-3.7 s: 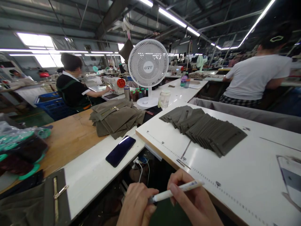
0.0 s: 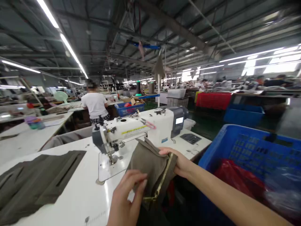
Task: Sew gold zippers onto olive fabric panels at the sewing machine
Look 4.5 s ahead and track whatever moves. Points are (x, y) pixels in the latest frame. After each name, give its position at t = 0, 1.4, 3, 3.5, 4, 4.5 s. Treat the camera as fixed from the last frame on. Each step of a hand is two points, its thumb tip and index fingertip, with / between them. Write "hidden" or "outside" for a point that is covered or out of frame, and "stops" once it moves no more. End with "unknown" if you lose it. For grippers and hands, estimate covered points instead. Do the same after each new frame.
olive fabric panel with gold zipper: (151, 173) (121, 194) (127, 178) (127, 173) (126, 171) (129, 178)
olive slotted fabric strip: (67, 173) (67, 173) (67, 173) (81, 174) (86, 196) (98, 193)
left hand: (141, 181)/(145, 180) (95, 185)/(95, 193) (111, 216)/(113, 212) (84, 191)/(85, 182) (82, 214)/(86, 199) unknown
right hand: (160, 152)/(159, 156) (129, 163)/(134, 166) (119, 178)/(115, 167) (118, 180)/(112, 167) (120, 178)/(111, 168) (119, 177)/(113, 168)

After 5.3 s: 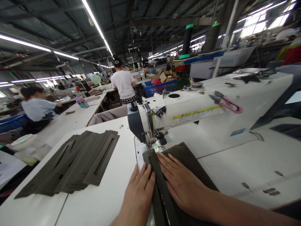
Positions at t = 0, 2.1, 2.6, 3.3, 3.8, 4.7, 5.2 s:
olive fabric panel with gold zipper: (182, 182) (184, 170) (187, 184) (187, 183) (182, 176) (178, 161) (176, 156)
olive slotted fabric strip: (159, 187) (157, 176) (159, 198) (163, 202) (159, 183) (160, 170) (158, 164)
right hand: (168, 182)/(154, 163) (164, 173)/(158, 155) (161, 194)/(160, 160) (163, 193)/(160, 160) (167, 184)/(152, 165) (163, 172)/(152, 153) (165, 168)/(152, 153)

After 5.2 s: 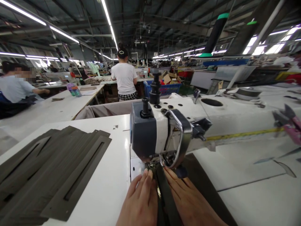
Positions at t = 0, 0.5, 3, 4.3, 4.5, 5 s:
olive fabric panel with gold zipper: (190, 188) (193, 191) (195, 196) (181, 178) (178, 176) (178, 177)
olive slotted fabric strip: (163, 196) (164, 200) (165, 205) (156, 185) (155, 185) (158, 187)
left hand: (153, 196)/(157, 181) (153, 197)/(157, 182) (155, 200)/(158, 189) (143, 197)/(155, 181) (142, 195)/(155, 180) (145, 190)/(154, 189)
right hand: (171, 202)/(154, 177) (170, 203)/(154, 177) outside/(160, 225) (165, 189)/(156, 186) (162, 191)/(153, 185) (162, 187)/(157, 189)

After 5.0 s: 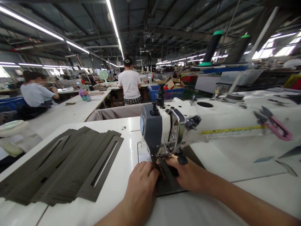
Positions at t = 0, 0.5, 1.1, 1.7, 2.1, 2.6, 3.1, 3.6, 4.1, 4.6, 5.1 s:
olive fabric panel with gold zipper: (181, 168) (183, 169) (184, 170) (186, 167) (188, 167) (185, 165) (187, 167) (188, 166) (187, 157) (186, 154) (184, 156)
olive slotted fabric strip: (164, 176) (164, 172) (165, 171) (165, 169) (166, 168) (165, 169) (167, 173) (167, 171) (164, 163) (162, 161) (160, 162)
left hand: (152, 178)/(160, 178) (151, 180)/(152, 188) (169, 188)/(166, 195) (170, 191)/(166, 197) (170, 194)/(167, 196) (170, 196)/(168, 199) (162, 198)/(168, 190) (163, 183)/(167, 186) (158, 168)/(163, 169) (158, 164)/(160, 167) (158, 165)/(160, 167)
right hand: (167, 176)/(163, 177) (167, 164)/(167, 169) (166, 163)/(167, 169) (168, 158)/(168, 163) (168, 158)/(168, 162) (170, 154)/(168, 158) (178, 191)/(167, 189) (176, 182)/(168, 182) (170, 165)/(167, 174) (170, 159)/(165, 167) (171, 160)/(166, 167)

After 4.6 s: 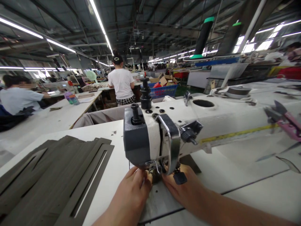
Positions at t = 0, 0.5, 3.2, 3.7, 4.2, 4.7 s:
olive fabric panel with gold zipper: (183, 164) (182, 166) (206, 223) (203, 222) (201, 214) (198, 218)
olive slotted fabric strip: (156, 175) (154, 176) (174, 173) (184, 169) (184, 166) (186, 163)
left hand: (151, 180)/(154, 181) (151, 182)/(154, 182) (151, 195)/(154, 189) (149, 185)/(154, 183) (151, 188)/(155, 183) (152, 186)/(155, 184)

